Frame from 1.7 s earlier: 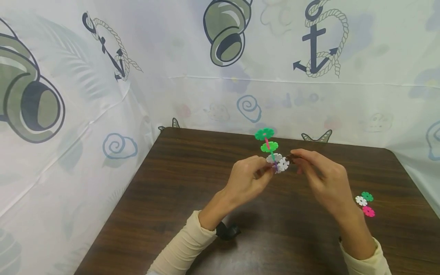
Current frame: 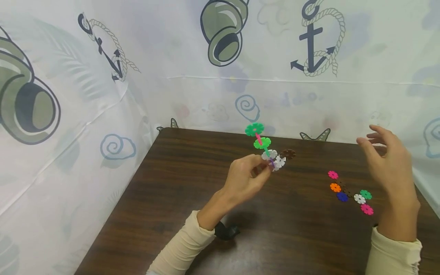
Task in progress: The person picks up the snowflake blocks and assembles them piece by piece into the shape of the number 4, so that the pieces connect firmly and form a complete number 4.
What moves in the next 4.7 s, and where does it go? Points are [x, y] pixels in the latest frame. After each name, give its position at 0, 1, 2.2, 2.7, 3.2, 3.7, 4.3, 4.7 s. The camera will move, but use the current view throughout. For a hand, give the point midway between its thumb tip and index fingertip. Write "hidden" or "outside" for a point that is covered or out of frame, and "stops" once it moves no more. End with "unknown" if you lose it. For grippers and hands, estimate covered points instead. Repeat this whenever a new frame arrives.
pink snowflake block: [333, 175] [333, 175] [329, 171] [327, 157] [324, 150] [324, 147] [318, 150] [313, 153]
right hand: [358, 132] [346, 164] [323, 170] [322, 156] [321, 148] [320, 146] [314, 151] [309, 150]

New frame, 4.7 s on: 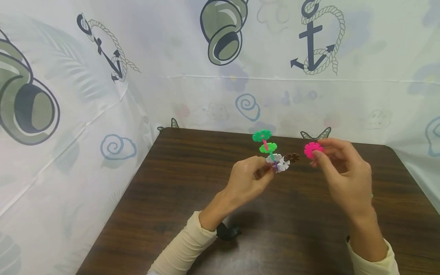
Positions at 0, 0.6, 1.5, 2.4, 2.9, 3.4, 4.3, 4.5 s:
multicolored snowflake block assembly: [272, 154] [276, 157] [275, 157] [264, 156] [260, 156] [255, 152] stops
brown snowflake block: [292, 158] [293, 160] [291, 159] [281, 156] [279, 155] [274, 153] stops
pink snowflake block: [313, 150] [304, 154] [302, 153] [291, 151] [287, 149] [283, 147] [283, 153] [281, 151]
left hand: [264, 171] [267, 172] [271, 171] [273, 164] [270, 161] [267, 158] stops
right hand: [310, 149] [302, 152] [297, 152] [321, 140] [372, 155] [351, 177] [334, 178] [333, 177]

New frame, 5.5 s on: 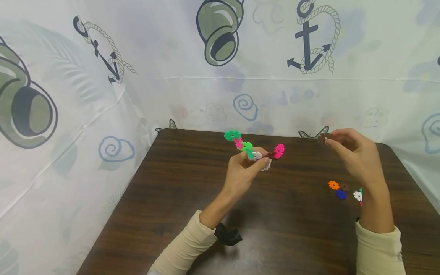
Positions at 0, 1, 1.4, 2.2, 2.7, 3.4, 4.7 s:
brown snowflake block: [323, 139] [302, 139] [293, 143] [284, 145] [281, 144] stops
right hand: [322, 139] [301, 142] [292, 144] [282, 147] [279, 148] [287, 144] [366, 189]

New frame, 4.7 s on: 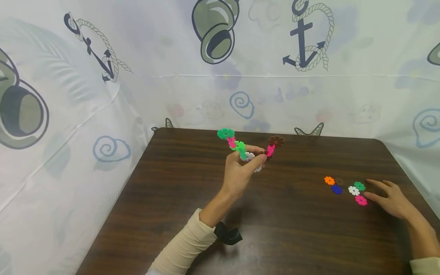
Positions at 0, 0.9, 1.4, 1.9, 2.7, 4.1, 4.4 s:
pink snowflake block: [270, 150] [265, 148] [264, 150] [264, 149] [262, 154] [265, 157] [265, 157]
brown snowflake block: [276, 141] [269, 139] [268, 140] [266, 142] [265, 145] [269, 147] [270, 148]
green snowflake block: [360, 186] [352, 181] [350, 165] [347, 150] [321, 131] [280, 135] [273, 136]
right hand: [361, 184] [346, 178] [346, 163] [342, 149] [316, 130] [279, 134] [276, 135]

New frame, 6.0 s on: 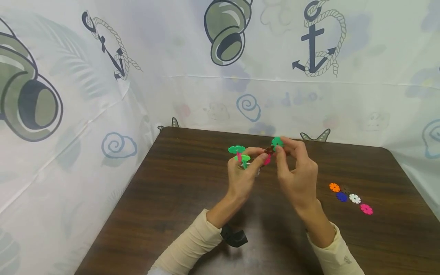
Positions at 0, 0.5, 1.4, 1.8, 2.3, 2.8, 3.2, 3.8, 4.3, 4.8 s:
green snowflake block: [277, 143] [277, 141] [283, 143] [285, 144] [287, 146] [285, 146] [281, 144] [283, 145] [286, 147] [287, 148]
orange snowflake block: [334, 187] [334, 187] [334, 187] [334, 187] [334, 187] [334, 183] [319, 175] [315, 155] [315, 142] [315, 138]
right hand: [274, 143] [275, 141] [366, 171] [353, 181] [331, 182] [325, 181] [313, 172] [306, 153] [306, 139] [307, 135]

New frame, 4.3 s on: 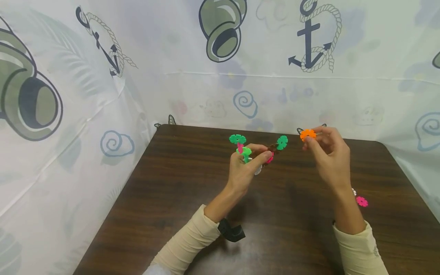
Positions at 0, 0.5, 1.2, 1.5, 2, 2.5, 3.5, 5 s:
orange snowflake block: [308, 135] [307, 132] [300, 137] [296, 139] [290, 140] stops
right hand: [302, 135] [302, 130] [296, 136] [292, 137] [287, 140] [290, 138] [378, 176] [341, 188]

